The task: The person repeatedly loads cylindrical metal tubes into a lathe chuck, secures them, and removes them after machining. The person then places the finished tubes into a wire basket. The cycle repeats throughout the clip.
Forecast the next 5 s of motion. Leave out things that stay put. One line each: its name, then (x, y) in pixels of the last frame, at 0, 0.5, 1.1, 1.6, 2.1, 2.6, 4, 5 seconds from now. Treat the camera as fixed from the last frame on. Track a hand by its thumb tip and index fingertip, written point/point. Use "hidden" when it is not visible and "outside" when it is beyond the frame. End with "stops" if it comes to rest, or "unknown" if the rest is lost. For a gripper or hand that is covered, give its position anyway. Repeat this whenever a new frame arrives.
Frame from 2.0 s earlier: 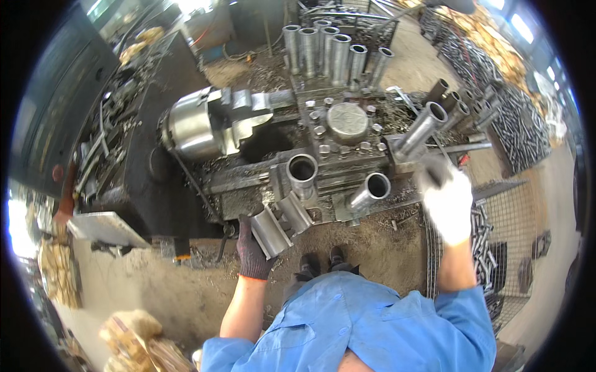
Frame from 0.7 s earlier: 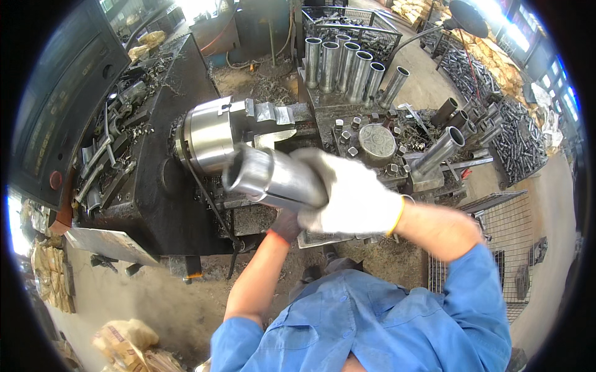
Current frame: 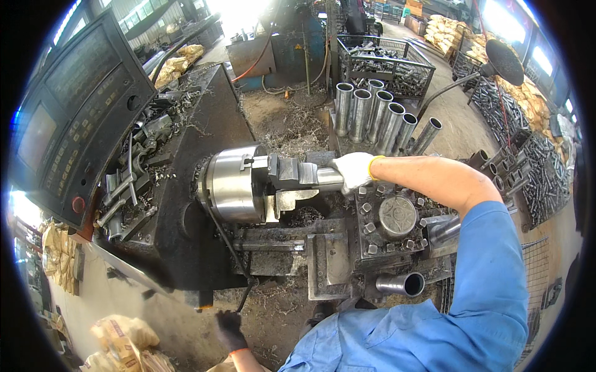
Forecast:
steel tube: (445, 230) (445, 230) (445, 230) (445, 230) (448, 213) outside hidden hidden
left hand: (212, 312)/(221, 312) (193, 304)/(204, 310) (126, 212)/(101, 197) (225, 268)/(211, 252) (314, 360)/(303, 354) outside unknown
right hand: (346, 193)/(336, 173) (328, 187)/(318, 162) (502, 229)/(509, 201) (483, 257)/(488, 243) (433, 216)/(445, 191) outside unknown

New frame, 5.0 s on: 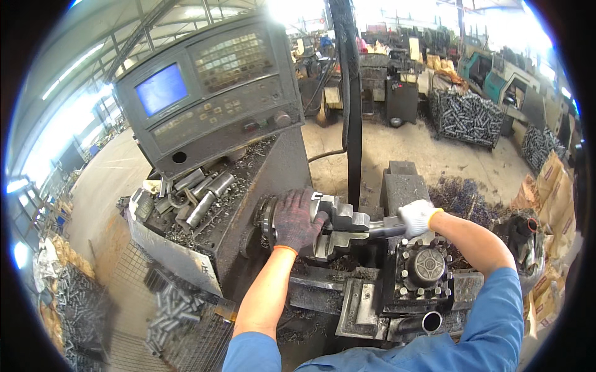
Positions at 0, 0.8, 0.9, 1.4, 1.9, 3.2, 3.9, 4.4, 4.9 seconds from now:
steel tube: (419, 325) (419, 325) (419, 325) (419, 325) (334, 335) (368, 229) (372, 230) (372, 230) hidden
steel tube: (386, 227) (356, 320) (365, 323) (472, 351) (450, 360) hidden hidden hidden hidden
split metal sleeve half: (393, 232) (350, 330) (347, 329) (333, 326) (325, 334) hidden hidden hidden hidden
split metal sleeve half: (393, 222) (368, 334) (382, 317) (382, 317) (364, 306) hidden hidden hidden hidden
left hand: (324, 217)/(306, 190) (357, 317)/(359, 305) (348, 312)/(355, 307) (330, 308)/(350, 312) (332, 317)/(346, 322) (222, 324)/(233, 323) (225, 318)/(209, 311) (262, 150)/(243, 121) outside
right hand: (409, 233)/(406, 218) (353, 341)/(358, 346) (357, 352)/(361, 354) (459, 355)/(469, 347) (359, 333)/(362, 314) (380, 245)/(377, 224) (414, 254)/(410, 234) (410, 326)/(406, 309) (325, 358)/(313, 353)

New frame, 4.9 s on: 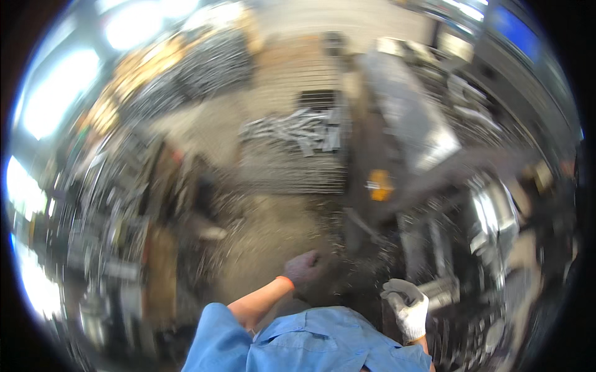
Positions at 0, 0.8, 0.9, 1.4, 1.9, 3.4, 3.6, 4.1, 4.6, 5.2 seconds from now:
left hand: (324, 264)/(320, 258) outside outside outside (149, 310)/(140, 308) (138, 310)/(135, 309) (138, 310)/(135, 308) (141, 307)/(137, 309) (152, 312)/(146, 309) (124, 324)/(117, 321)
right hand: (392, 297)/(391, 283) (148, 247)/(142, 245) (124, 244)/(117, 238) (92, 248)/(92, 245) (99, 231)/(92, 231) (109, 233)/(98, 227) (112, 231)/(101, 225) (117, 231)/(106, 224) (103, 237)/(95, 233) (98, 254)/(95, 253)

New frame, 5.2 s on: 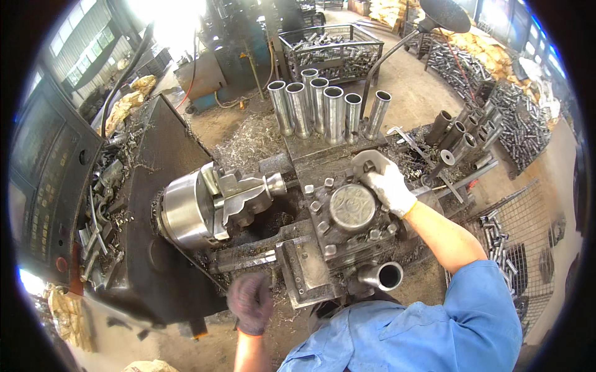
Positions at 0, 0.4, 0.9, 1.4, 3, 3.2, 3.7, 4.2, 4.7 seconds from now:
steel tube: (272, 185) (272, 185) (272, 185) (274, 186) (280, 185) (273, 188) (371, 116) (288, 314) (331, 298)
split metal sleeve half: hidden hidden hidden hidden hidden hidden hidden (289, 314) (300, 305)
split metal sleeve half: hidden hidden hidden hidden hidden hidden hidden (299, 303) (308, 294)
left hand: (264, 284)/(262, 277) (208, 189)/(190, 171) (213, 186)/(195, 164) (218, 179)/(195, 164) (216, 182)/(194, 169) (216, 185)/(193, 171) (211, 185)/(187, 171) (282, 329)/(279, 275) (278, 288)/(291, 280)
right hand: (362, 177)/(354, 162) (326, 171)/(310, 159) (351, 155)/(345, 145) (298, 194)/(288, 185) (306, 186)/(289, 167) (292, 202)/(288, 186) (352, 136)/(367, 87) (301, 340)/(301, 301) (333, 324)/(327, 308)

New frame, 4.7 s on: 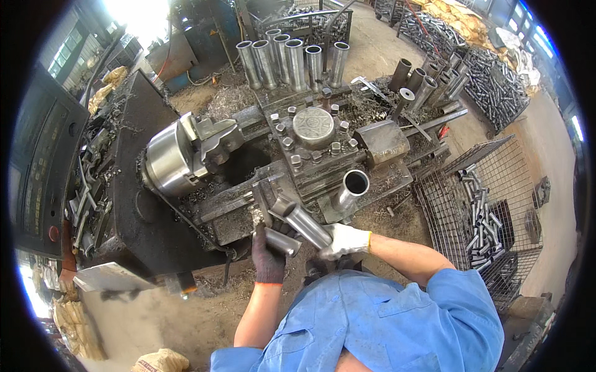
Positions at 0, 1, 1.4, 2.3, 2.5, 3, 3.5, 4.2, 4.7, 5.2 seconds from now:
steel tube: (309, 228) (343, 195) (343, 195) (343, 195) (343, 195) (343, 195) (343, 195) (343, 195) (336, 202) outside
steel tube: (350, 191) (262, 252) (250, 248) (262, 118) (254, 130) (246, 130) (246, 125) (246, 125) (246, 125) hidden
split metal sleeve half: (281, 243) (259, 262) (247, 254) (266, 125) (259, 135) hidden hidden hidden hidden hidden
split metal sleeve half: (281, 206) (281, 206) (265, 215) (253, 109) (247, 117) hidden hidden hidden hidden hidden
left hand: (258, 226)/(270, 218) (220, 245)/(254, 227) (214, 238)/(239, 222) (241, 267)/(238, 263) (236, 282)/(232, 277) (188, 308)/(198, 302) (186, 301)/(194, 299) (89, 211)/(66, 204) (323, 313)/(315, 310) outside
right hand: (315, 257)/(309, 245) (357, 232)/(355, 224) (289, 219)/(288, 200) (290, 116)/(280, 104) (276, 136)/(271, 123) (262, 136)/(256, 126) (330, 96)/(320, 75) (407, 185)/(402, 172) (329, 214)/(322, 189) outside

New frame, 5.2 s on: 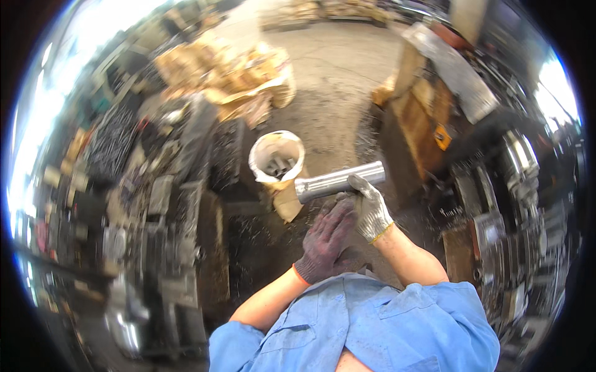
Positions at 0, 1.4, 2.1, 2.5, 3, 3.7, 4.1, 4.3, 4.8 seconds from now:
steel tube: (340, 182) (158, 247) stops
steel tube: hidden (125, 279) (125, 279) (129, 278) (129, 279) (131, 278) (117, 253) (84, 240) (179, 297)
split metal sleeve half: hidden hidden hidden hidden hidden (136, 277) (124, 247) (95, 233) (194, 292)
split metal sleeve half: hidden hidden hidden hidden hidden (131, 275) (118, 245) (90, 226) (188, 285)
left hand: (353, 244)/(349, 220) outside (186, 297)/(169, 297) (140, 326)/(112, 323) (126, 320)/(106, 320) (130, 322)/(113, 330) (126, 319)/(112, 328) (123, 317)/(109, 326) (175, 294)/(180, 288)
right hand: (350, 179)/(342, 176) (183, 247)/(173, 246) (122, 230)/(116, 230) (136, 270)/(132, 266) (133, 269)/(135, 261) (138, 273)/(142, 266) (127, 241)/(119, 238) (102, 241)/(90, 223) (202, 290)/(212, 288)

